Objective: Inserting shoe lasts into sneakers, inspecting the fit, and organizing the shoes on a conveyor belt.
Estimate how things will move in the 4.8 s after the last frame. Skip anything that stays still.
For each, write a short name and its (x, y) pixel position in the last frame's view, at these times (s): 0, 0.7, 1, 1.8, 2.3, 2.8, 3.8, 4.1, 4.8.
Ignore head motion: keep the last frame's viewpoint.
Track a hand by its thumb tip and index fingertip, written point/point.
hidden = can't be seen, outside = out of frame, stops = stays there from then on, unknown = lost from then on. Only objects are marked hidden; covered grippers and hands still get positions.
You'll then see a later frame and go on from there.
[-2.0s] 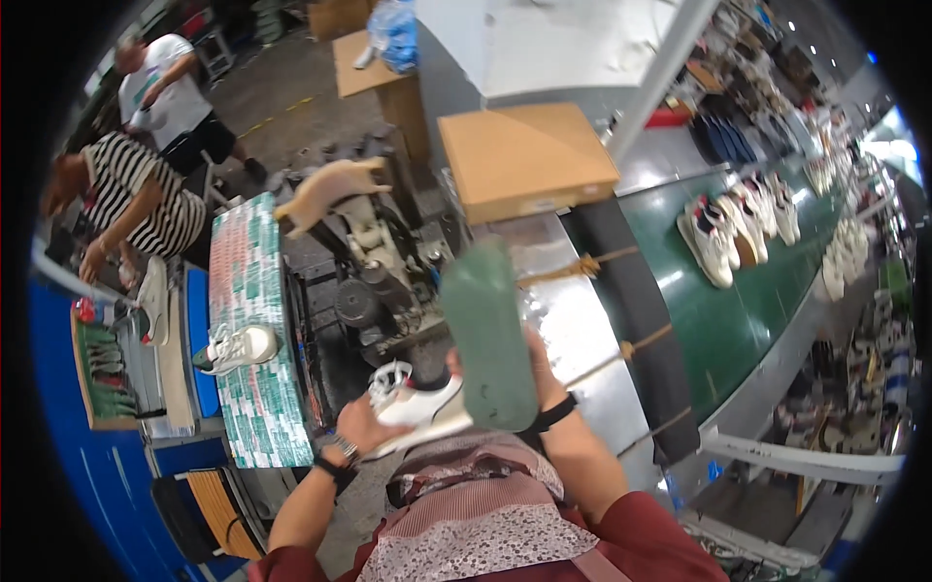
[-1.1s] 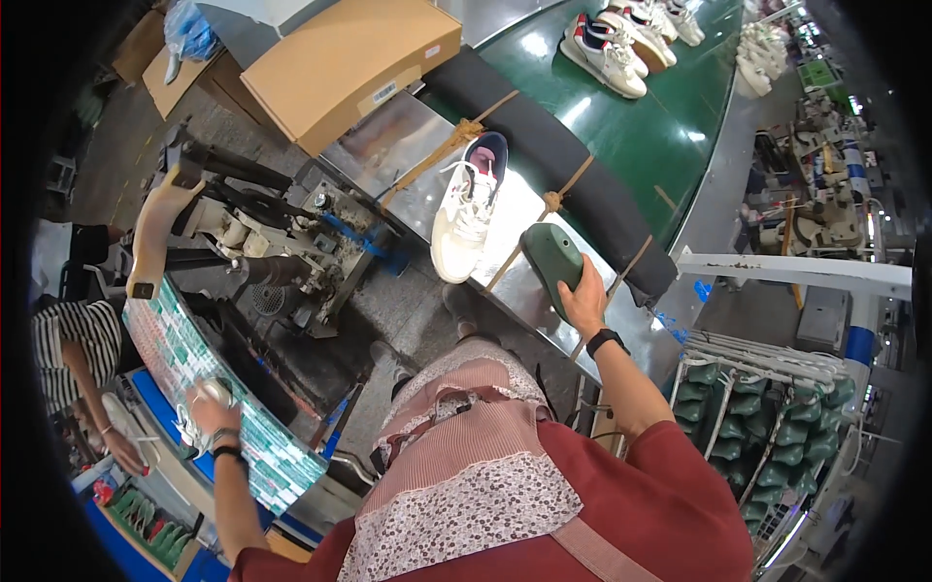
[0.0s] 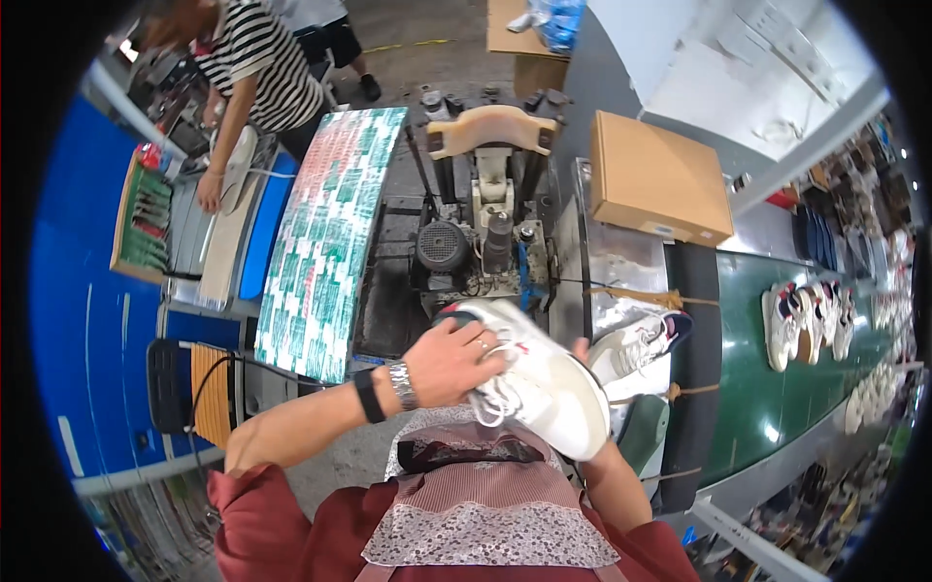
white sneaker: (638, 346) (638, 346) (638, 346) (638, 346) (638, 346) (638, 346) (732, 335) (739, 324) (739, 324)
green shoe last: (642, 434) (642, 434) (642, 434) (642, 434) (642, 434) (642, 434) (618, 485) (596, 467) outside
white sneaker: (532, 378) (505, 245) (526, 263) (500, 305) (400, 383) (668, 377) (755, 328) (777, 317) (777, 317)
green shoe last: (457, 317) hidden hidden hidden (493, 259) (684, 429) (632, 456) (615, 438) outside
left hand: (473, 385)/(499, 361) (517, 290)/(493, 237) (509, 282)/(526, 289) (475, 302)/(517, 311) (379, 350)/(410, 348) (672, 372)/(680, 336) (761, 304)/(754, 290) (616, 418)/(621, 409) outside
right hand: (581, 341)/(518, 346) (509, 255)/(538, 178) (513, 279)/(541, 202) (518, 330)/(580, 283) (489, 274)/(515, 231) (656, 454)/(705, 451) (597, 445)/(619, 425) (591, 466)/(557, 468) outside

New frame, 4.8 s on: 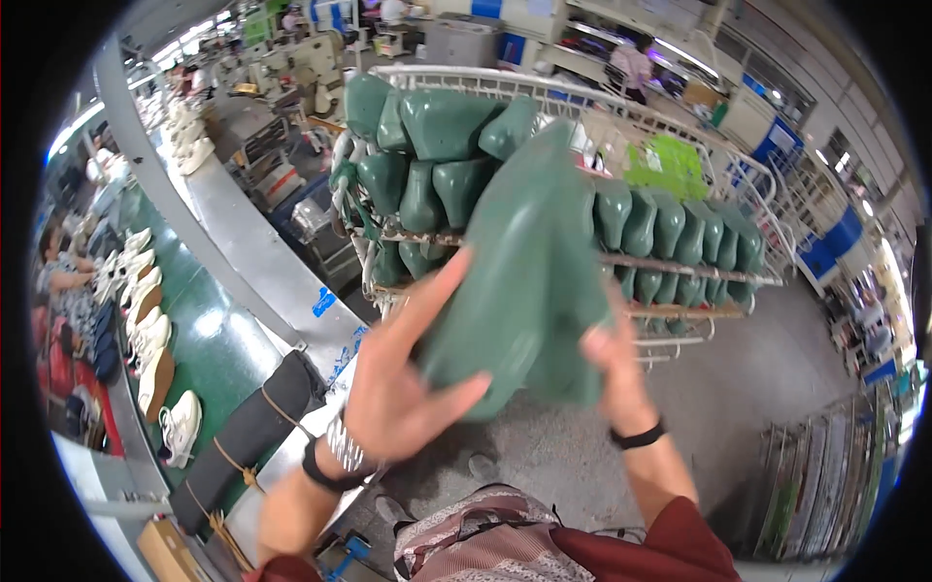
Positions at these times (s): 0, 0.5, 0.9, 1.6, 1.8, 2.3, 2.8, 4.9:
white sneaker: outside outside outside outside outside outside outside (282, 578)
green shoe last: hidden hidden outside outside outside hidden hidden (238, 554)
left hand: (481, 381)/(462, 254) (563, 234)/(551, 172) (441, 557)/(426, 552) outside outside outside outside outside
right hand: (582, 336)/(587, 263) (575, 164)/(575, 152) (440, 383)/(423, 364) (405, 545)/(385, 538) (389, 566)/(385, 547) outside unknown

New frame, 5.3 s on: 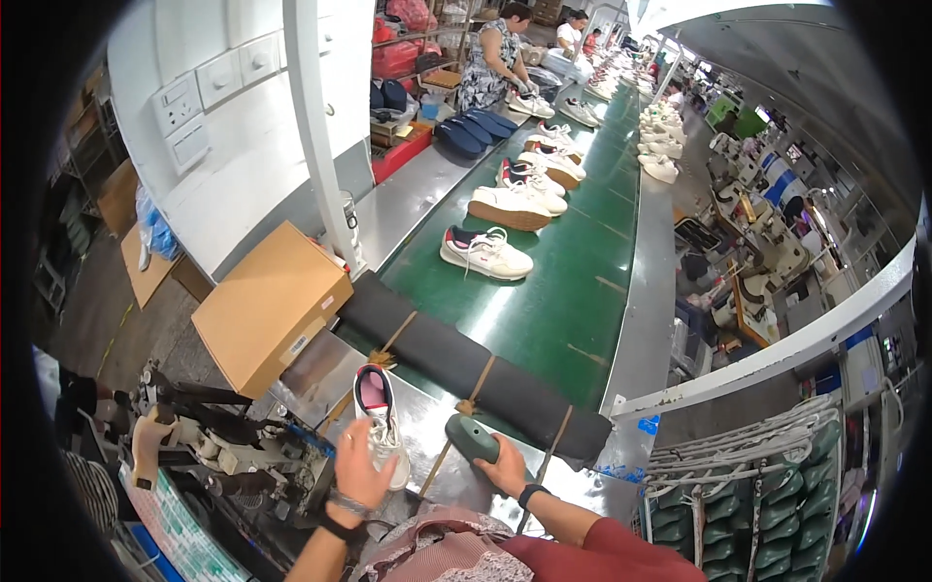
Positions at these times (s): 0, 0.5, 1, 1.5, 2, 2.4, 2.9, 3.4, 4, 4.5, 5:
white sneaker: hidden hidden hidden hidden hidden hidden outside (213, 580) (181, 548) (210, 531) (231, 530)
green shoe last: hidden hidden hidden hidden hidden hidden (195, 567) (282, 510) hidden hidden hidden
right hand: (478, 461)/(494, 437) (476, 449)/(494, 425) (485, 402)/(487, 369) (486, 447)/(505, 421) (444, 456)/(453, 425) (431, 502)/(432, 474) (481, 513)/(496, 485) (313, 487)/(301, 508) (230, 494)/(192, 438) (237, 508)/(194, 456) (252, 519)/(203, 471)

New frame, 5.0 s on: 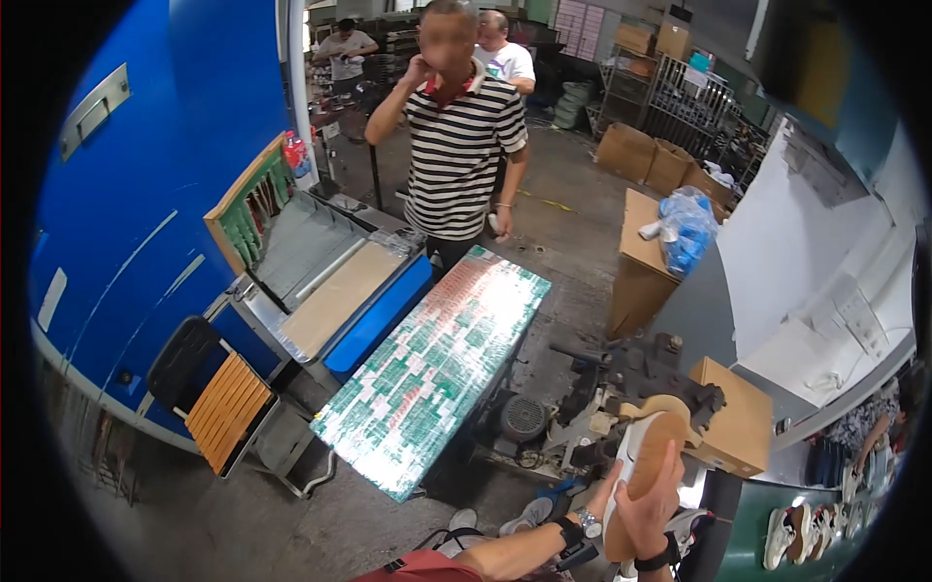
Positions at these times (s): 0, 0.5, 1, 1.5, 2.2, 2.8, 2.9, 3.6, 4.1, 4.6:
white sneaker: (687, 530) (687, 530) (687, 530) (643, 524) (735, 552) (758, 551) stops
white sneaker: (642, 483) (563, 534) (671, 544) (673, 560) (759, 548) (773, 546) stops
green shoe last: hidden (613, 446) (731, 553) outside outside outside outside hidden hidden hidden
left hand: (618, 460)/(642, 469) (519, 499)/(534, 506) (618, 525)/(627, 502) (664, 546)/(668, 522) (763, 530)/(766, 517) outside outside unknown
right hand: (622, 485)/(675, 442) (631, 457)/(606, 450) (656, 572)/(703, 565) outside outside outside outside unknown

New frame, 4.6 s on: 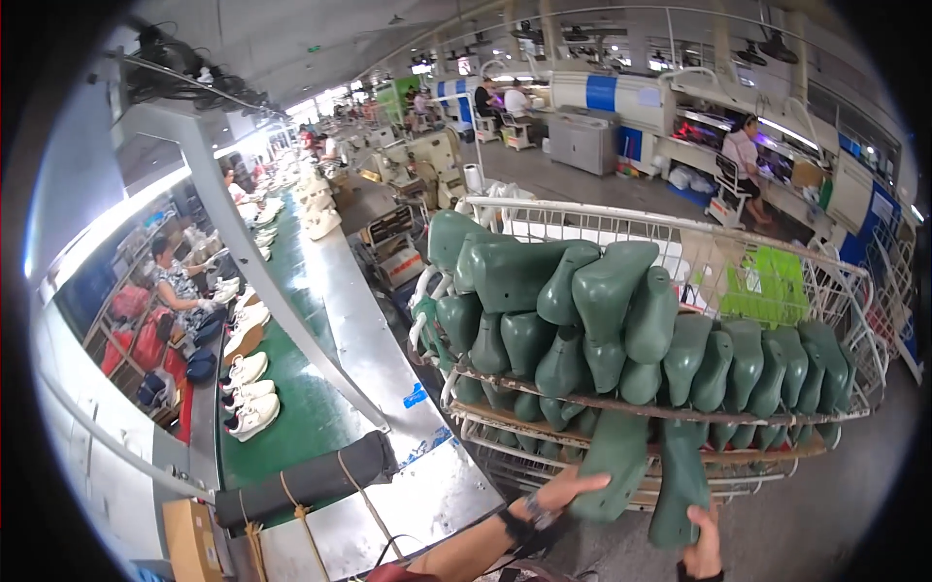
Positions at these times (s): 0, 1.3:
green shoe last: (613, 463) (563, 539)
green shoe last: (680, 480) (613, 535)
left hand: (604, 480)/(615, 474) outside/(555, 561)
right hand: (694, 513)/(696, 486) (605, 562)/(609, 534)

